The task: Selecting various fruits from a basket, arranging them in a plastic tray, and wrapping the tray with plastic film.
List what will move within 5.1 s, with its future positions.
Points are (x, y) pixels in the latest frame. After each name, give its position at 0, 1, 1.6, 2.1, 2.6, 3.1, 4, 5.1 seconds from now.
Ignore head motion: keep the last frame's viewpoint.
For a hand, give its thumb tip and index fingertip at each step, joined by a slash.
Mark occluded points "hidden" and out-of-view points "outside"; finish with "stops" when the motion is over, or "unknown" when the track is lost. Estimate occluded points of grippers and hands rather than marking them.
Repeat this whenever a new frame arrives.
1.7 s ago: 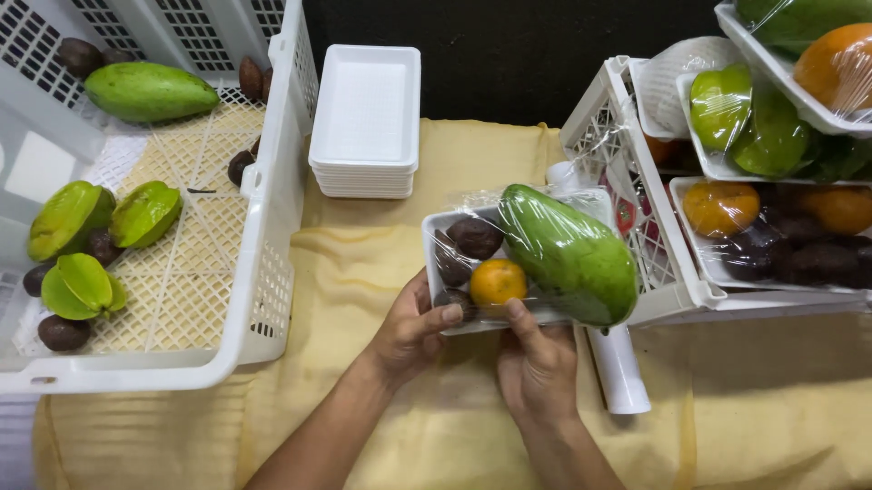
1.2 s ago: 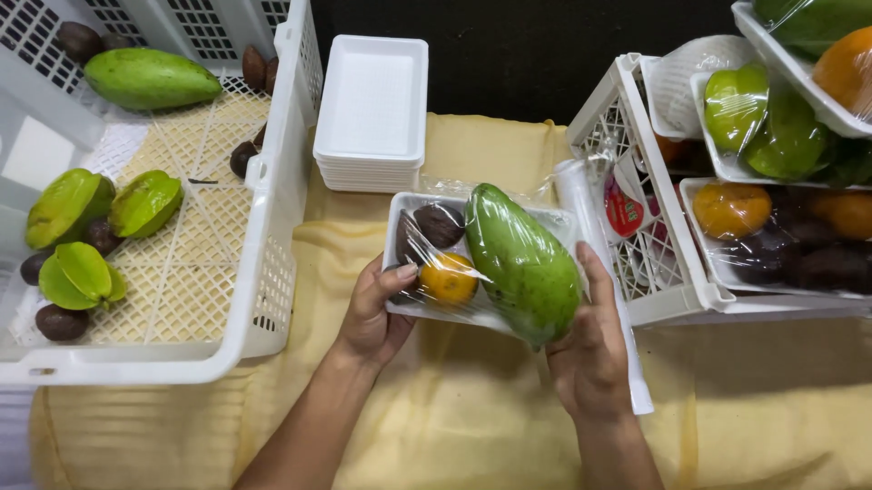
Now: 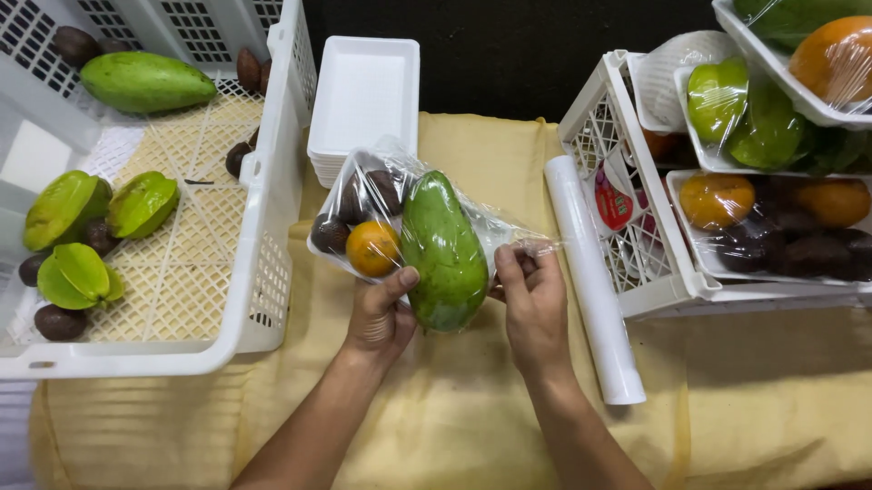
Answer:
white tray of fruit covered in plastic film: (409, 234) (403, 237) (402, 234) (404, 238) (401, 235) (419, 240) (434, 248) (434, 247)
left hand: (419, 266)/(400, 224) (399, 254)/(391, 224) (403, 265)/(391, 221) (405, 257)/(395, 226) (403, 252)/(393, 223) (424, 261)/(413, 231) (439, 276)/(429, 230) (436, 280)/(432, 235)
right hand: (501, 247)/(503, 251) (477, 277)/(470, 284) (465, 291)/(465, 292) (481, 293)/(477, 295) (454, 329)/(440, 290) (520, 277)/(561, 229) (511, 278)/(525, 258) (526, 295)/(526, 290)

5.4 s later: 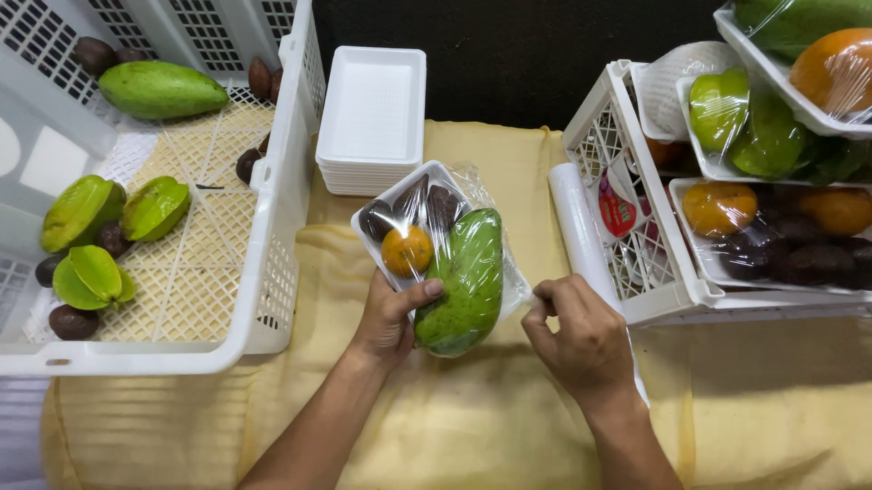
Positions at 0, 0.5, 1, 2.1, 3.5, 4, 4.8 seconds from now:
white tray of fruit covered in plastic film: (440, 253) (438, 253) (443, 255) (453, 271) (454, 272) (456, 273) (448, 268)
left hand: (441, 286)/(438, 241) (439, 284)/(436, 240) (451, 285)/(440, 238) (427, 308)/(450, 261) (451, 306)/(454, 256) (459, 308)/(457, 260) (428, 300)/(448, 258)
right hand: (540, 302)/(540, 297) (534, 303)/(528, 300) (550, 286)/(545, 263) (493, 346)/(475, 322) (590, 252)/(582, 259) (564, 275)/(556, 299) (535, 340)/(546, 337)

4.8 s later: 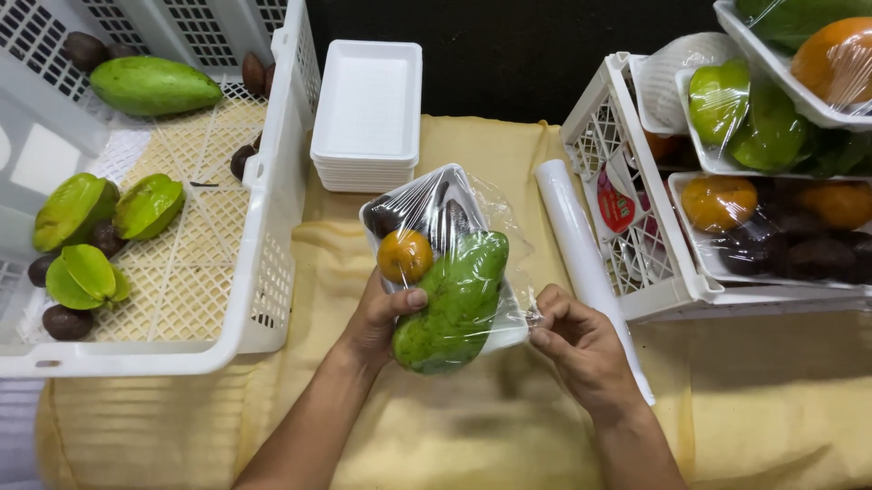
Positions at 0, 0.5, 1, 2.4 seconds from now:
white tray of fruit covered in plastic film: (444, 264) (450, 268) (460, 265) (465, 263)
left hand: (424, 296)/(445, 254) (428, 285)/(441, 256) (429, 278)/(440, 249) (468, 304)/(467, 251)
right hand: (533, 336)/(544, 333) (560, 296)/(526, 298) (578, 263)/(569, 273) (539, 244)/(515, 274)

